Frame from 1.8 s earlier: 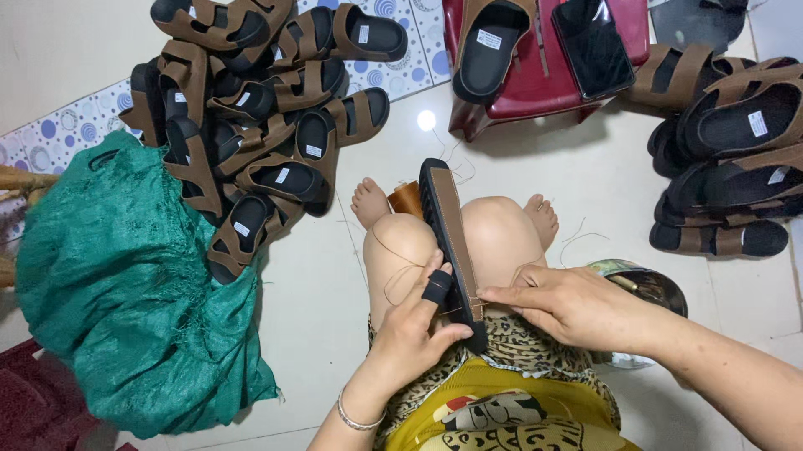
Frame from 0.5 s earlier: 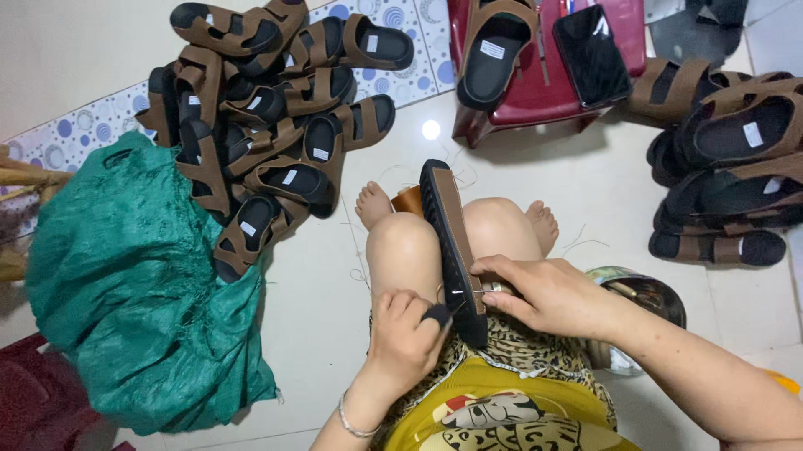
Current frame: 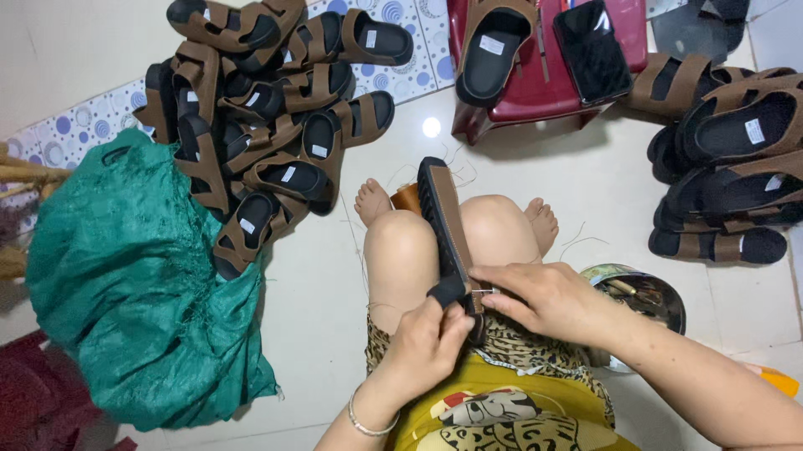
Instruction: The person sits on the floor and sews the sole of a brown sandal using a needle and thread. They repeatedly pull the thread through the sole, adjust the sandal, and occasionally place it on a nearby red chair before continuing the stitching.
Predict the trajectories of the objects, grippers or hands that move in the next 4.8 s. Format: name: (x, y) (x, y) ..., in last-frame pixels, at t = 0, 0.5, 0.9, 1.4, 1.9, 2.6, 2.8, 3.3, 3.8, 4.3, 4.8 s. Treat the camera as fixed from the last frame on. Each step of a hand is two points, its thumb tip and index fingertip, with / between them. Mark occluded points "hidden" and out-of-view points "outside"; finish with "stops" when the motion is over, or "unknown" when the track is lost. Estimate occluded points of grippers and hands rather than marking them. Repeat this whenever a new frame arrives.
sewing awl needle with handle: (487, 292) (486, 291) (498, 293) (532, 271) (526, 262) (687, 145) (608, 203) (523, 286) (556, 235) (486, 285) (484, 287)
thin brown thread: (469, 301) (457, 292) (462, 299) (491, 286) (481, 285) (513, 258) (494, 264) (412, 264) (412, 280) (501, 240) (501, 240)
left hand: (461, 317)/(451, 317) (439, 309)/(442, 309) (446, 301)/(439, 274) (483, 319)/(484, 334) (480, 323)/(482, 336) (439, 321)/(427, 342) (430, 328)/(453, 328) (313, 211)/(329, 200) (312, 262)/(296, 265) (462, 322)/(432, 249) (476, 319)/(434, 254)
right hand: (489, 303)/(474, 270) (488, 302)/(472, 271) (518, 296)/(486, 276) (506, 279)/(501, 292) (501, 281)/(499, 285) (666, 146)/(659, 146) (594, 212)/(590, 201) (491, 281)/(477, 305) (544, 243)/(534, 218) (506, 300)/(471, 281) (538, 307)/(479, 282)

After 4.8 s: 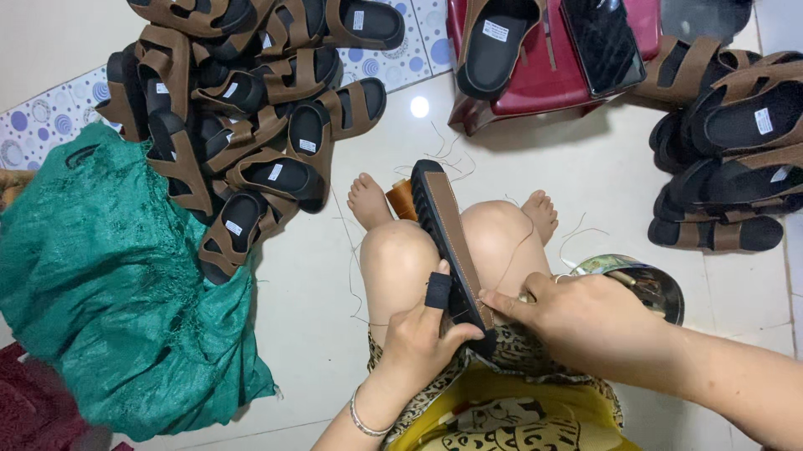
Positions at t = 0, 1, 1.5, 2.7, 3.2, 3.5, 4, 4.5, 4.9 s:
brown sandal with black sole: (452, 257) (461, 262) (458, 254) (473, 315) (473, 315) (473, 315) (473, 315) (471, 314) (467, 301)
sewing awl needle with handle: (493, 301) (487, 302) (557, 283) (737, 269) (523, 394) (537, 320) (519, 375) (507, 369) (488, 356)
thin brown thread: (514, 253) (460, 306) (504, 277) (468, 376) (445, 322) (505, 282) (505, 358) (488, 360) (476, 362)
left hand: (485, 333)/(440, 268) (453, 316)/(443, 306) (515, 346)/(457, 321) (475, 396)/(463, 423) (341, 295)/(366, 278) (332, 278)/(348, 285) (427, 356)/(404, 320) (485, 395)/(459, 320) (487, 381)/(454, 317)
right hand: (550, 321)/(487, 296) (498, 313)/(485, 291) (536, 298)/(518, 280) (694, 256)/(699, 239) (523, 413)/(523, 418) (517, 316)/(529, 360) (540, 393)/(506, 361) (543, 395)/(501, 365) (500, 368)/(497, 357)

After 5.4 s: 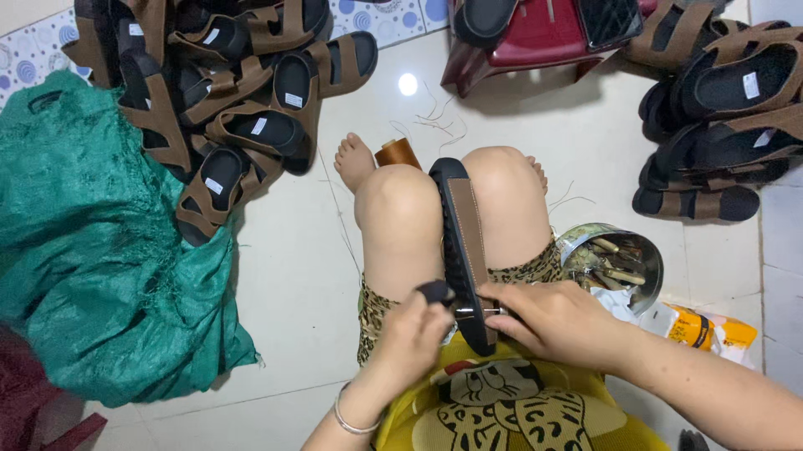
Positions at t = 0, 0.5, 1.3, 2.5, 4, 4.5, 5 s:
sewing awl needle with handle: (487, 311) (569, 297) (678, 185) (572, 233) (494, 298) (564, 296) (577, 309)
thin brown thread: (452, 312) (496, 308) (493, 292) (418, 288) (449, 317) (493, 301) (470, 300)
left hand: (452, 321)/(452, 318) (430, 308)/(428, 291) (443, 336)/(407, 355) (287, 248)/(270, 247) (430, 332)/(440, 326) (433, 304)/(424, 312) (407, 293)/(402, 266)
right hand: (493, 324)/(483, 289) (558, 320)/(532, 294) (649, 194)/(645, 182) (565, 252)/(549, 211) (495, 308)/(481, 273) (574, 307)/(535, 282) (545, 334)/(537, 318)

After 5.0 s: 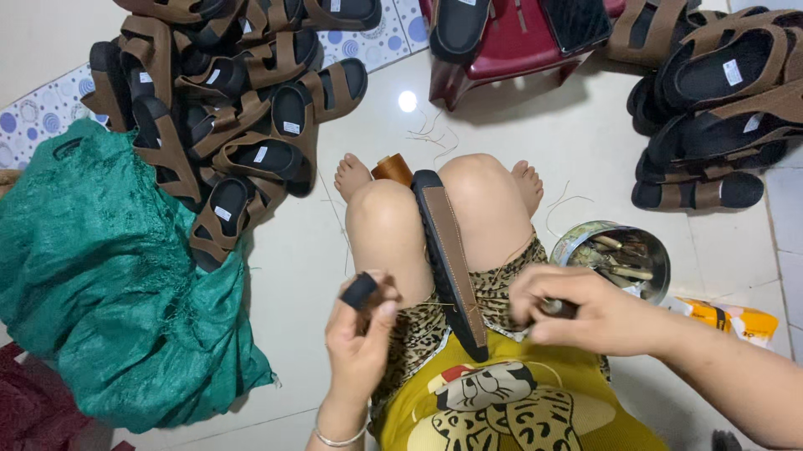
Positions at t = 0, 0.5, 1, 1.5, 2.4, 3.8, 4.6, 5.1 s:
sewing awl needle with handle: (555, 307) (504, 316) (693, 155) (616, 207) (487, 294) (473, 298) (535, 255) (516, 295)
thin brown thread: (453, 306) (449, 303) (422, 304) (400, 287) (406, 300) (439, 299) (491, 272) (464, 331)
left hand: (393, 304)/(385, 278) (426, 315)/(426, 295) (356, 287)/(360, 286) (239, 249)/(271, 247) (332, 284)/(327, 257) (438, 309)/(439, 298) (477, 316)/(478, 330) (464, 382)/(452, 383)
right hand: (525, 333)/(520, 319) (514, 326)/(506, 312) (663, 161)/(658, 156) (502, 347)/(498, 350) (512, 305)/(476, 284) (479, 308)/(471, 284) (502, 276)/(512, 281) (487, 313)/(463, 313)

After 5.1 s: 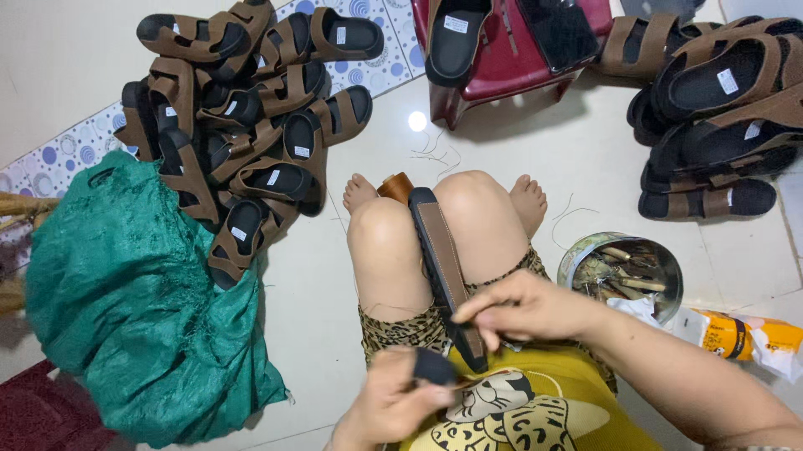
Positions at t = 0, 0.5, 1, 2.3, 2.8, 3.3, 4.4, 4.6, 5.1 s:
brown sandal with black sole: (447, 278) (447, 278) (447, 278) (447, 278) (447, 278) (447, 278) (446, 265) (450, 287) (451, 296)
sewing awl needle with handle: (504, 304) (740, 135) (511, 327) (573, 71) (545, 25) (546, 38) hidden hidden hidden
thin brown thread: (447, 338) (463, 305) (395, 278) (512, 223) stops
left hand: (450, 389)/(441, 390) (429, 347)/(416, 370) (314, 256)/(320, 234) (408, 259)/(365, 238) (412, 254)/(369, 235) (416, 248)/(372, 228) (470, 326)/(442, 316) (474, 348)/(446, 333) (301, 297)/(282, 305)
right hand: (477, 323)/(454, 323) (702, 128)/(709, 111) (491, 338)/(500, 344) (562, 78)/(584, 51) (528, 53)/outside (533, 60)/(560, 12) (461, 305)/(458, 253) (467, 330)/(465, 274) (542, 281)/(538, 229)

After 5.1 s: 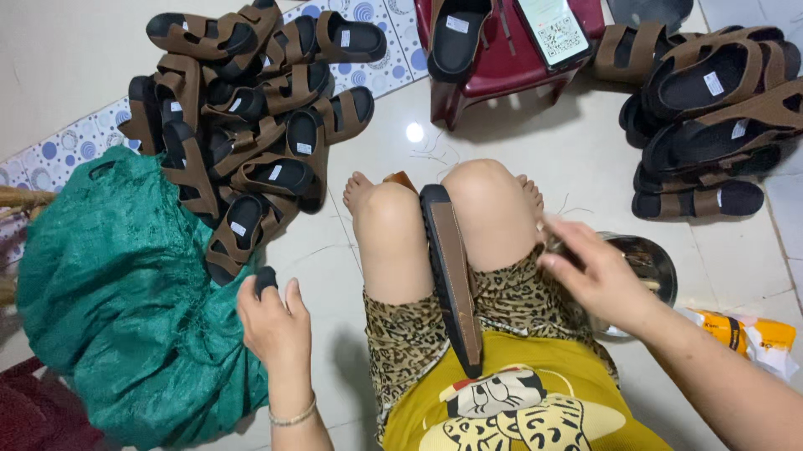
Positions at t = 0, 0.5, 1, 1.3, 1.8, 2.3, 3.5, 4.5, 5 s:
brown sandal with black sole: (453, 281) (453, 281) (453, 281) (451, 278) (450, 275) (449, 270) stops
sewing awl needle with handle: hidden (509, 270) (507, 286) (486, 307) (484, 308) (473, 303) (535, 270) (480, 306) hidden
thin brown thread: (514, 202) (514, 202) (514, 202) (514, 202) (514, 202) hidden (460, 288) (430, 283) (460, 296)
left hand: (302, 279)/(283, 288) (427, 256)/(421, 263) (233, 270)/(198, 279) (451, 331)/(427, 260) (458, 333)/(433, 256) (461, 329)/(430, 256) (395, 294)/(384, 270) (381, 306)/(382, 292) (389, 327)/(413, 331)
right hand: (543, 260)/(538, 211) (506, 284)/(493, 255) (520, 298)/(493, 273) (506, 319)/(472, 300) (503, 312)/(470, 302) (474, 336)/(481, 301) (520, 295)/(498, 275) (459, 304)/(450, 299) (556, 247)/(543, 220)

